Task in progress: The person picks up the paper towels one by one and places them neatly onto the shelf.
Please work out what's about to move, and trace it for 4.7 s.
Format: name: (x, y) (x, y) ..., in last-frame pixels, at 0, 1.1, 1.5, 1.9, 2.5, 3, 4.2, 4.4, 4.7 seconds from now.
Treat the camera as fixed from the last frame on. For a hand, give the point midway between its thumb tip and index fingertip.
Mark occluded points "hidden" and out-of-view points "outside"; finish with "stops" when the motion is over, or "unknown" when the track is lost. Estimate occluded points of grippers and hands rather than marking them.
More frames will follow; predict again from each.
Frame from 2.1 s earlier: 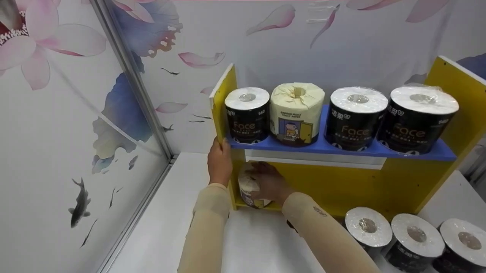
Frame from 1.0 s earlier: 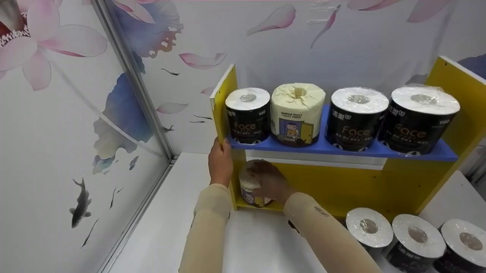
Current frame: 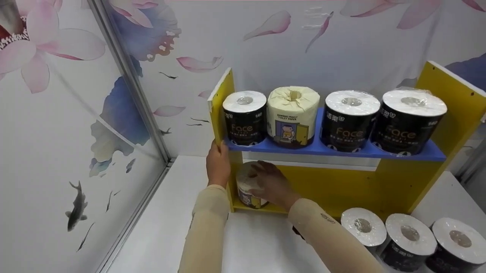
right hand: (253, 179) (260, 179) (262, 179) (264, 180) (272, 183) (286, 185) (345, 196) (347, 199) (351, 202)

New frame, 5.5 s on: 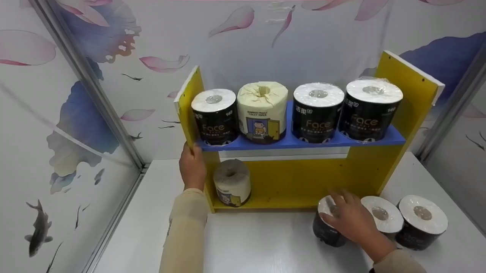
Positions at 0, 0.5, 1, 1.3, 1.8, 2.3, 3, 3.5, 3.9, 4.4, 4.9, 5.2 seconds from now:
black-wrapped paper roll with white top: (333, 221) (333, 221) (333, 221) (333, 221) (332, 221) (331, 221) (329, 220) (325, 219) (324, 218) (322, 216) (316, 215) (312, 214)
right hand: (327, 202) (328, 208) (328, 208) (328, 209) (327, 209) (328, 210) (325, 211) (323, 208) (321, 207) (319, 206) (313, 207) (309, 207)

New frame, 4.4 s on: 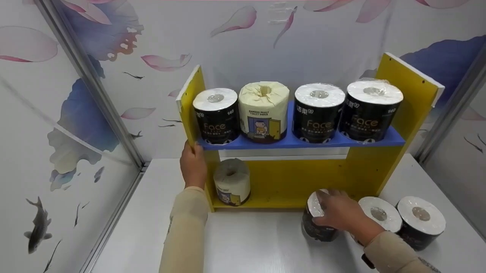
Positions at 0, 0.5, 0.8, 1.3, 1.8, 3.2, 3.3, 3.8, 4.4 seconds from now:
black-wrapped paper roll with white top: (322, 215) (316, 214) (313, 213) (306, 209) (301, 203) (286, 187) (286, 186) (279, 185) (274, 182)
right hand: (318, 206) (313, 207) (309, 207) (303, 204) (299, 199) (280, 189) (280, 188) (275, 187) (270, 185)

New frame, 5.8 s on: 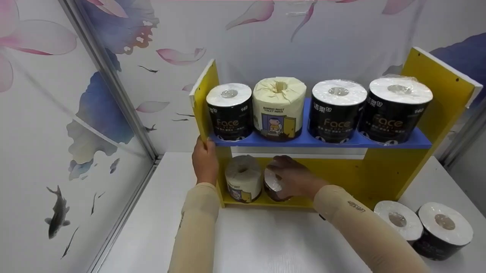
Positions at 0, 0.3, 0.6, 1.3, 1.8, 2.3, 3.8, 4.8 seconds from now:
right hand: (275, 181) (274, 181) (274, 180) (273, 180) (273, 178) (273, 177) (275, 170) (282, 176)

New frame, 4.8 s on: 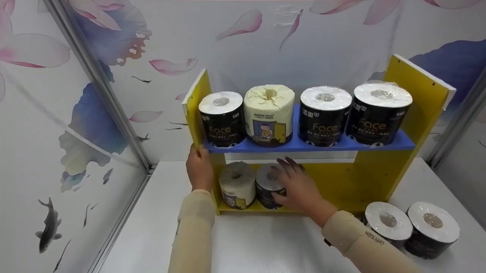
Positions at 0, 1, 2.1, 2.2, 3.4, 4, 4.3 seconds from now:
right hand: (275, 181) (293, 192) (318, 205) (320, 205) (358, 210) (367, 216) (370, 216)

